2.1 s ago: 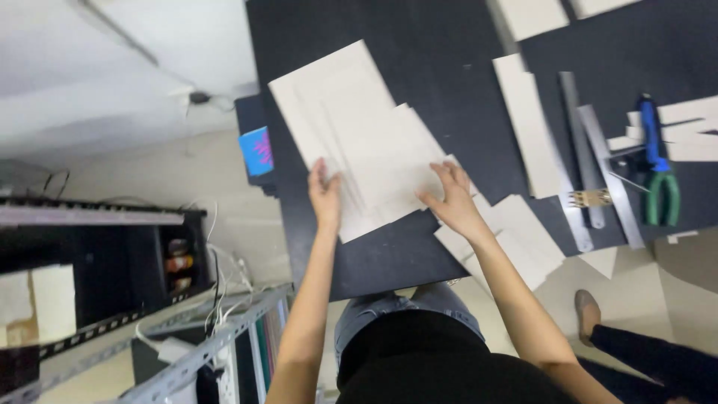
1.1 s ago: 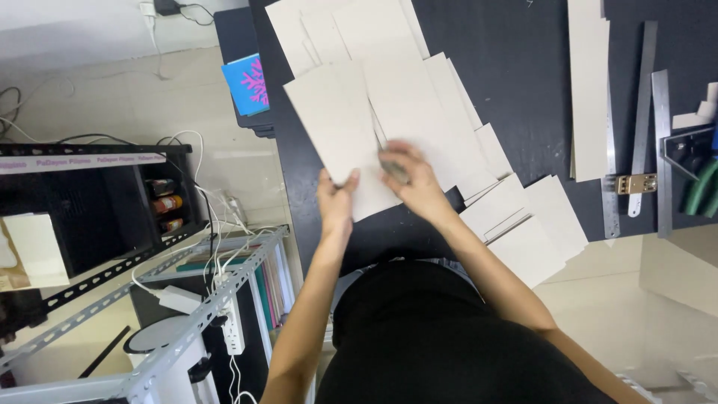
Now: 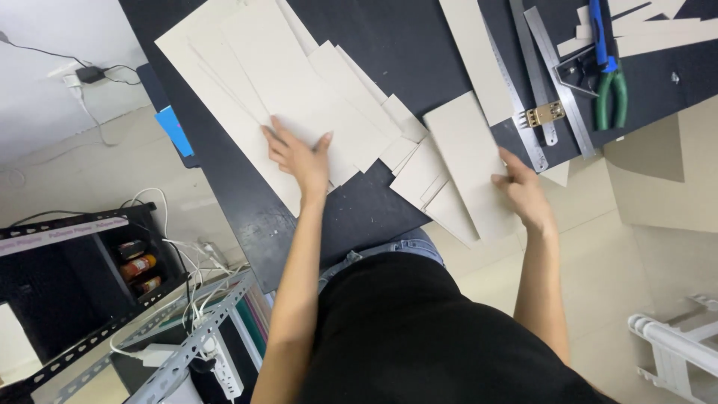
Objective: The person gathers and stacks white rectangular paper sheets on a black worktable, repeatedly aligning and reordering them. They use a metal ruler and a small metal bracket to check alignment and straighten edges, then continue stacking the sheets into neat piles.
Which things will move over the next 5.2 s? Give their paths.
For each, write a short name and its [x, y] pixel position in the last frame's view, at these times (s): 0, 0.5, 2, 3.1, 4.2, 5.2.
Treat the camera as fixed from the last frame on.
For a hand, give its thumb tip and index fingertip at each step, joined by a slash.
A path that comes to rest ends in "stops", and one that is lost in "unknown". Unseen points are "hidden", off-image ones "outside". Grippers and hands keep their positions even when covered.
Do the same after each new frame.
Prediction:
short white board strip: [471, 166] [484, 112] [516, 108] stops
long white board strip: [286, 107] [251, 144] [242, 127] [365, 113] [548, 62] [434, 71]
wide white board sheet: [348, 107] [348, 107] [348, 107] [314, 155] [267, 170] [367, 133]
rectangular white board sheet: hidden hidden [357, 102] [406, 117] [477, 76] [475, 95]
left hand: [328, 137]/[272, 120] [266, 177]/[249, 173] [270, 183]/[263, 171] [325, 179]/[312, 146] [259, 190]/[235, 178] [370, 160]/[364, 141]
right hand: [492, 176]/[492, 146] [481, 116]/[498, 87] [357, 111]/[370, 84] [390, 143]/[391, 128] [547, 110]/[552, 99] [459, 119]/[456, 100]

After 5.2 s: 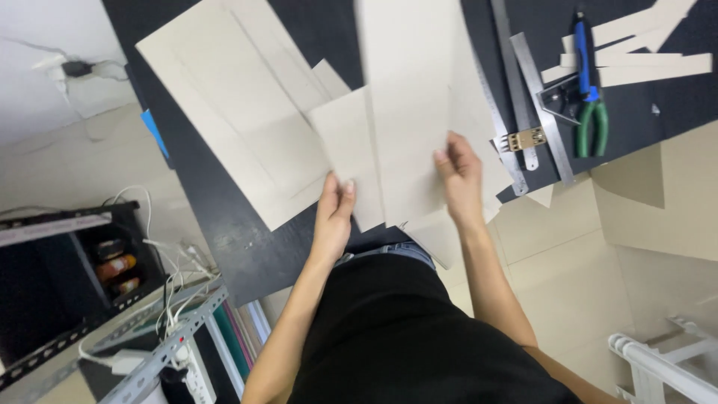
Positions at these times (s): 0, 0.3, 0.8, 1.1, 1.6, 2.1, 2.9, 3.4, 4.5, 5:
steel ruler with brass stop: [515, 81] [515, 81] [515, 81] [515, 81] [515, 81] [515, 81] [514, 93] [336, 121] [512, 110] [512, 110]
long white board strip: [409, 101] [360, 77] [255, 111] [284, 99] [411, 88] [419, 119] [434, 156] stops
wide white board sheet: [348, 151] [275, 158] [234, 151] [294, 152] [266, 145] [332, 104] [267, 122] [280, 150] [345, 195] [388, 241]
rectangular white board sheet: [454, 123] [415, 108] [354, 83] [319, 69] [323, 189] [357, 72] [339, 165] [358, 114] hidden hidden
left hand: [347, 180]/[344, 160] [289, 181]/[271, 163] [259, 156]/[234, 141] [286, 162]/[253, 153] [255, 181]/[245, 176] [321, 165]/[295, 156] [265, 179]/[239, 170] [303, 168]/[275, 165] [297, 225]/[279, 213] [317, 220]/[288, 207]
right hand: [438, 146]/[436, 127] [386, 132]/[387, 116] [322, 115]/[329, 100] [342, 120]/[348, 114] [445, 126]/[444, 112] [425, 154]/[419, 144] [511, 140]/[549, 126] [404, 198]/[427, 153] [545, 146]/[565, 140] [547, 166]/[564, 154]

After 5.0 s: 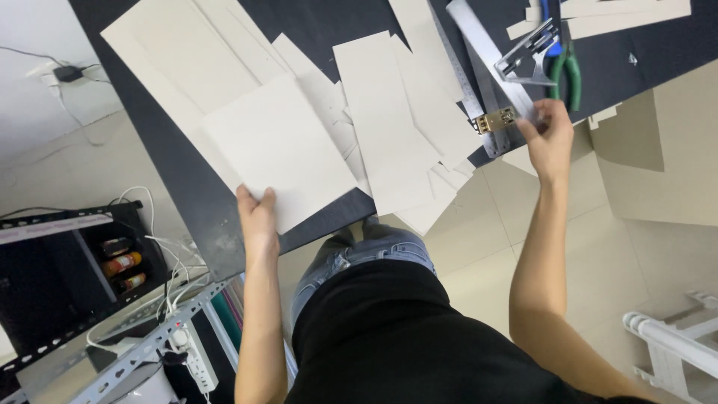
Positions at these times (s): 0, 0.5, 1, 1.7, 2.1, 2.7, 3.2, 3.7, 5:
combination square: [510, 62] [479, 117] [537, 123] [481, 125] [436, 164] [400, 164] [520, 119] [408, 111] outside
long white board strip: [381, 123] [381, 123] [381, 123] [371, 83] [326, 124] [352, 122] [381, 123] stops
wide white board sheet: [280, 151] [315, 148] [385, 156] [371, 178] [371, 178] [371, 178] hidden hidden hidden
long white board panel: [224, 50] [224, 50] [224, 50] [224, 50] [224, 50] [224, 50] [224, 50] [224, 50] [130, 126]
left hand: [277, 184]/[251, 175] [299, 169]/[283, 151] [391, 162]/[384, 138] [373, 130]/[359, 126] [298, 129]/[290, 123] [306, 161]/[301, 149] [359, 166]/[342, 151] [279, 109]/[205, 124] [207, 140]/[193, 130]
right hand: [519, 120]/[534, 106] [510, 168]/[516, 145] [543, 187]/[558, 166] [509, 177]/[517, 159] [510, 167]/[501, 173] [464, 156]/[457, 161] [546, 160]/[547, 158] [451, 149]/[458, 137] [247, 129]/[262, 92]

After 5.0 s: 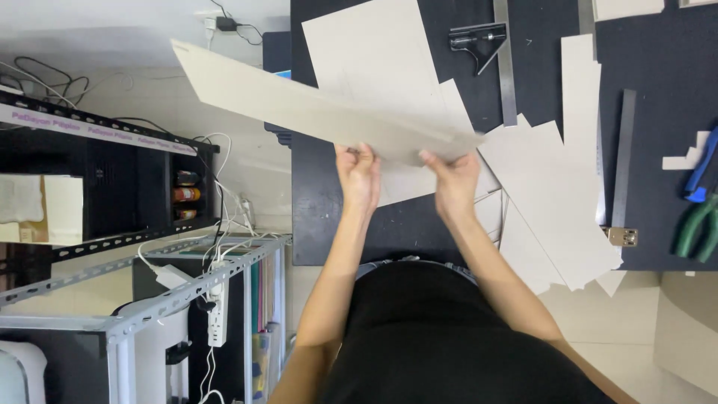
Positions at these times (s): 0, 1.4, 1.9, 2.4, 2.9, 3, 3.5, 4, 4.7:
combination square: [494, 50] [493, 35] [410, 133] [420, 135] [434, 143] [437, 145] [425, 159] [438, 136] [478, 64]
long white board panel: [331, 112] [356, 88] [399, 80] [405, 89] [429, 100] [434, 102] [419, 110] [387, 112] [328, 128]
left hand: [363, 141]/[354, 127] [307, 141]/[295, 134] [338, 133]/[324, 136] [347, 141]/[335, 144] [362, 148]/[346, 148] [367, 149]/[350, 150] [366, 164]/[348, 164] [348, 161]/[329, 165] [316, 166]/[304, 163]
right hand: [414, 151]/[442, 126] [497, 81]/[513, 66] [451, 166]/[453, 140] [459, 173]/[463, 148] [463, 180]/[463, 152] [466, 182]/[461, 152] [456, 172]/[453, 165] [473, 149]/[473, 136] outside

